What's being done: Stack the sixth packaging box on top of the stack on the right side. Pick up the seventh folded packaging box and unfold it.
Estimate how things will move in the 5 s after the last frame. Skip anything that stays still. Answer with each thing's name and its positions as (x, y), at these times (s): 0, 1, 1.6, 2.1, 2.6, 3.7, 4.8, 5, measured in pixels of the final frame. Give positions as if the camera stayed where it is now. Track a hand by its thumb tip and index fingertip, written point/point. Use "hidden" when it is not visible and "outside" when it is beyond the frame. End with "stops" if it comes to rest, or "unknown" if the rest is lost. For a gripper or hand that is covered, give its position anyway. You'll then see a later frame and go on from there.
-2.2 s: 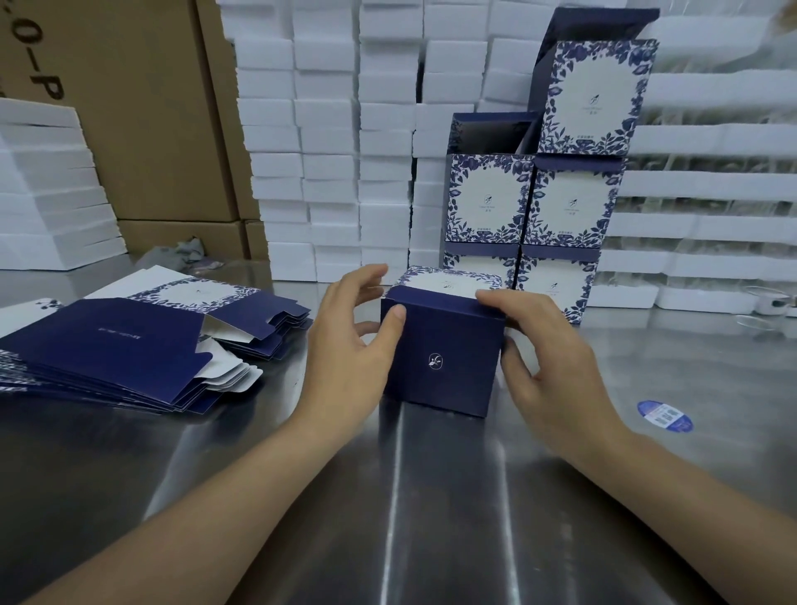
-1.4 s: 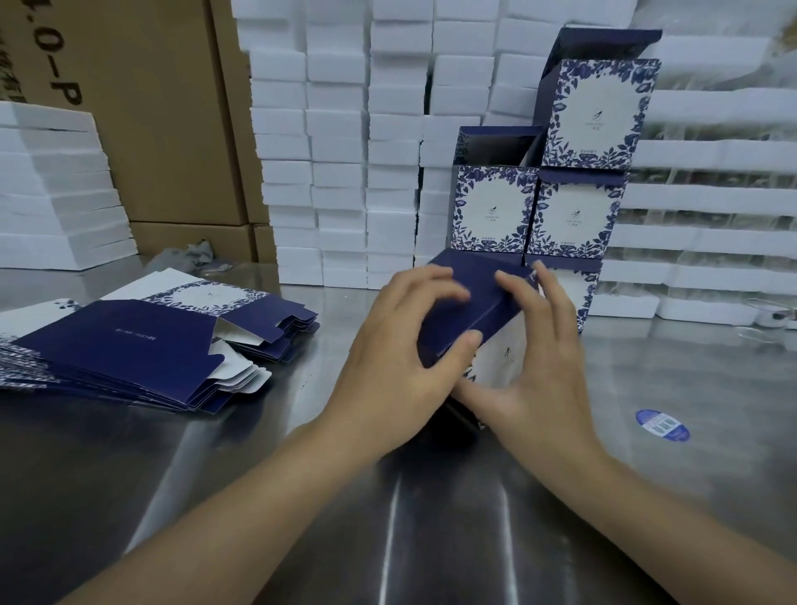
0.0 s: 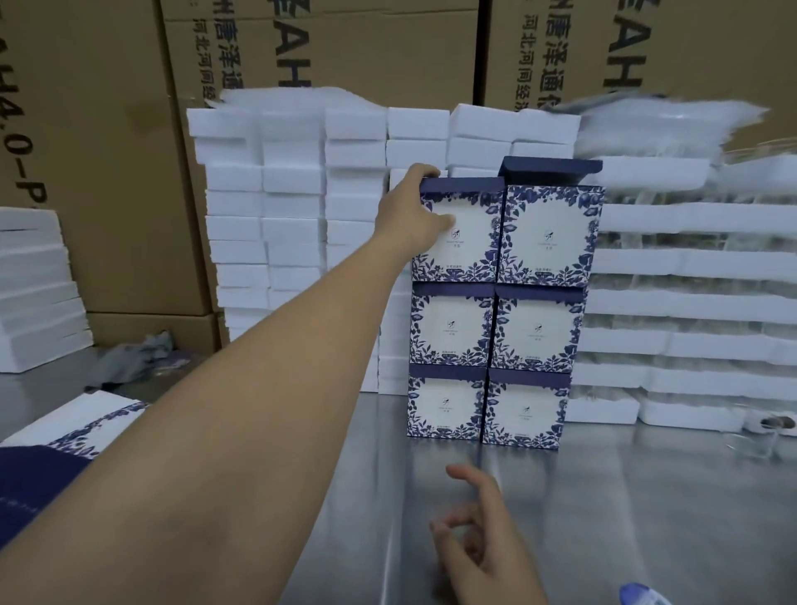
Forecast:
navy and white floral folding box blank: (50, 459) (66, 481) (299, 276) (443, 537) (408, 539) (337, 566) (401, 517) (406, 517)
left hand: (452, 215)/(438, 177) (131, 526)/(122, 456) (174, 358)/(188, 287) (371, 589)/(393, 516) (335, 561)/(354, 527) (279, 568)/(301, 552) (318, 575)/(345, 525) (344, 566)/(365, 532)
right hand: (434, 532)/(440, 475) (440, 548)/(427, 511) (459, 532)/(442, 545) (560, 473)/(469, 484) (437, 595)/(460, 456) outside (454, 540)/(450, 524) (449, 531)/(452, 533)

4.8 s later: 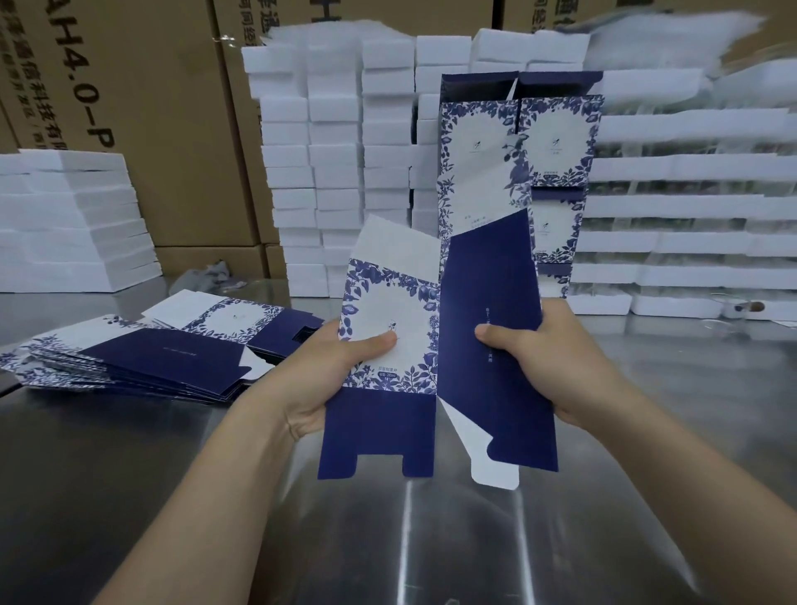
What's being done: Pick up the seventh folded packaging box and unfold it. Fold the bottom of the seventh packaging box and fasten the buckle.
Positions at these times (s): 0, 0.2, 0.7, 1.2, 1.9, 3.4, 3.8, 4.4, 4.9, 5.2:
navy and white floral folding box blank: (441, 331) (445, 329) (456, 314) (427, 321) (431, 345) (432, 327) (450, 341) (473, 294) (455, 258) (462, 262)
left hand: (395, 337)/(407, 322) (410, 335)/(421, 319) (413, 334)/(441, 314) (340, 290)/(378, 302) (353, 313)/(374, 328) (355, 327)/(396, 283) (388, 344)/(438, 315) (368, 346)/(387, 355) (409, 317)/(463, 330) (410, 321)/(444, 367)
right hand: (479, 327)/(476, 318) (476, 319)/(478, 325) (507, 312)/(471, 297) (501, 308)/(490, 310) (515, 307)/(508, 315) (509, 344)/(455, 312) (460, 336)/(498, 309) (533, 307)/(539, 323) (453, 323)/(469, 345) (432, 335)/(445, 370)

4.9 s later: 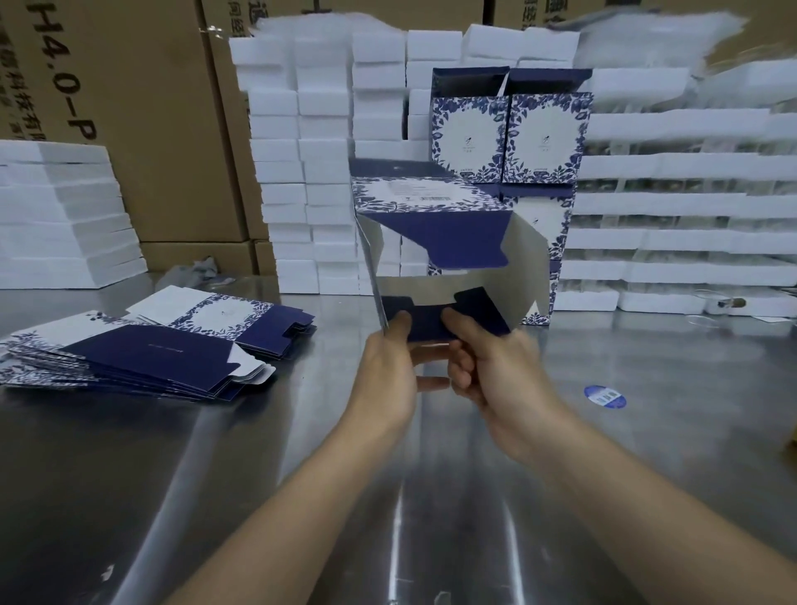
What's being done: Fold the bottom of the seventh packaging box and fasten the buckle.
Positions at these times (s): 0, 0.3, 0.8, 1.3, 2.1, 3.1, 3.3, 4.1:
navy and white floral folding box blank: (446, 252) (452, 256) (441, 268) (437, 263) (435, 267) (406, 290) (398, 292) (433, 302)
left hand: (400, 311)/(454, 325) (401, 316)/(435, 362) (415, 323)/(451, 368) (406, 330)/(440, 360) (423, 341)/(425, 371) (386, 339)/(397, 365) (385, 342)/(390, 383) (408, 347)/(409, 380)
right hand: (444, 317)/(460, 340) (423, 330)/(436, 365) (446, 344)/(453, 364) (468, 342)/(473, 358) (445, 343)/(453, 366) (458, 314)/(482, 344) (490, 288)/(490, 341) (484, 298)/(513, 315)

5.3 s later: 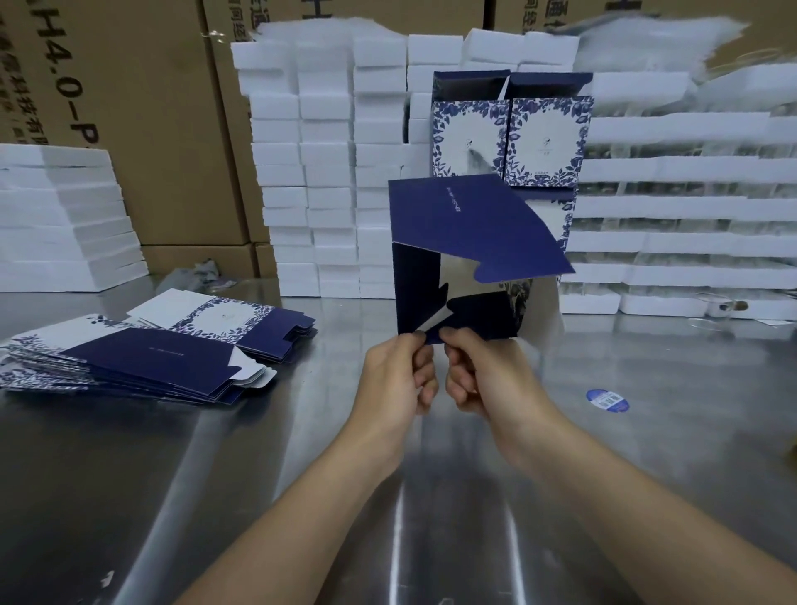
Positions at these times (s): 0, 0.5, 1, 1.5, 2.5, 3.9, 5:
navy and white floral folding box blank: (471, 259) (434, 265) (459, 261) (466, 275) (431, 295) (407, 278) (411, 280)
left hand: (419, 341)/(415, 368) (421, 334)/(416, 370) (422, 341)/(423, 367) (428, 345)/(429, 369) (383, 336)/(369, 285) (378, 313)/(360, 312) (414, 324)/(385, 327)
right hand: (445, 334)/(457, 362) (454, 326)/(467, 355) (491, 334)/(497, 344) (464, 340)/(466, 363) (493, 314)/(515, 264) (465, 319)/(460, 354) (459, 337)/(462, 363)

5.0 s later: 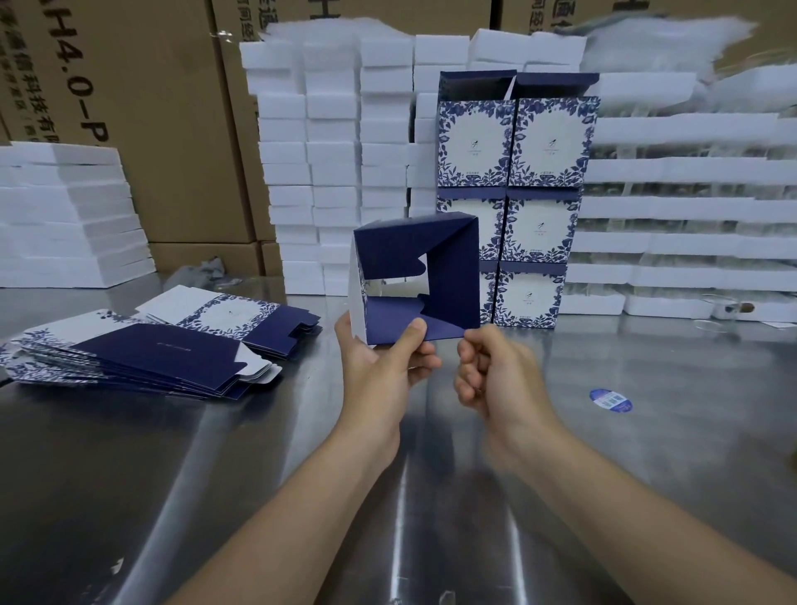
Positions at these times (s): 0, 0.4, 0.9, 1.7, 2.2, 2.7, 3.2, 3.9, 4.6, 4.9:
navy and white floral folding box blank: (416, 278) (422, 275) (439, 272) (440, 272) (426, 267) (459, 282) (444, 304) (412, 308) (464, 282) (456, 281)
left hand: (418, 322)/(390, 325) (417, 330)/(410, 336) (425, 336)/(430, 354) (418, 334)/(422, 365) (389, 328)/(390, 361) (457, 341)/(457, 376) (445, 345)/(404, 277) (405, 320)/(375, 305) (421, 336)/(426, 357) (440, 342)/(441, 373)
right hand: (463, 335)/(466, 361) (448, 336)/(458, 365) (449, 341)/(462, 363) (442, 330)/(456, 361) (448, 330)/(452, 358) (479, 317)/(477, 304) (494, 308)/(510, 255) (436, 328)/(443, 355) (452, 330)/(450, 360) (450, 343)/(463, 367)

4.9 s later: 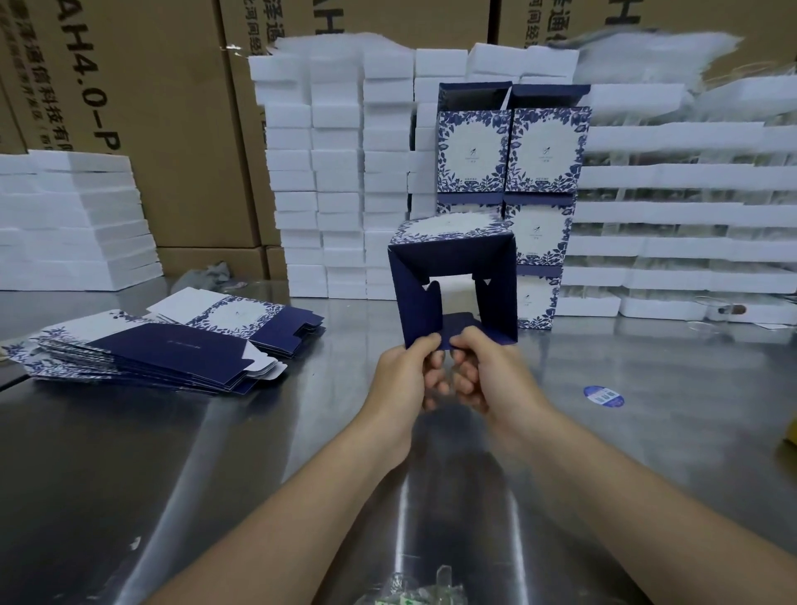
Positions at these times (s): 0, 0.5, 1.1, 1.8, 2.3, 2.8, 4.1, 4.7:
navy and white floral folding box blank: (453, 279) (450, 278) (424, 312) (433, 334) (441, 349) (439, 349) (435, 342) (431, 343)
left hand: (438, 338)/(439, 366) (412, 346)/(410, 361) (406, 319)/(385, 286) (411, 306)/(396, 302) (412, 334)/(397, 325) (420, 347)/(393, 295) (415, 336)/(383, 281) (417, 346)/(385, 284)
right hand: (448, 339)/(460, 361) (470, 341)/(490, 353) (452, 337)/(475, 314) (461, 331)/(474, 298) (469, 330)/(483, 324) (466, 330)/(481, 306) (462, 337)/(475, 295) (450, 351)/(474, 296)

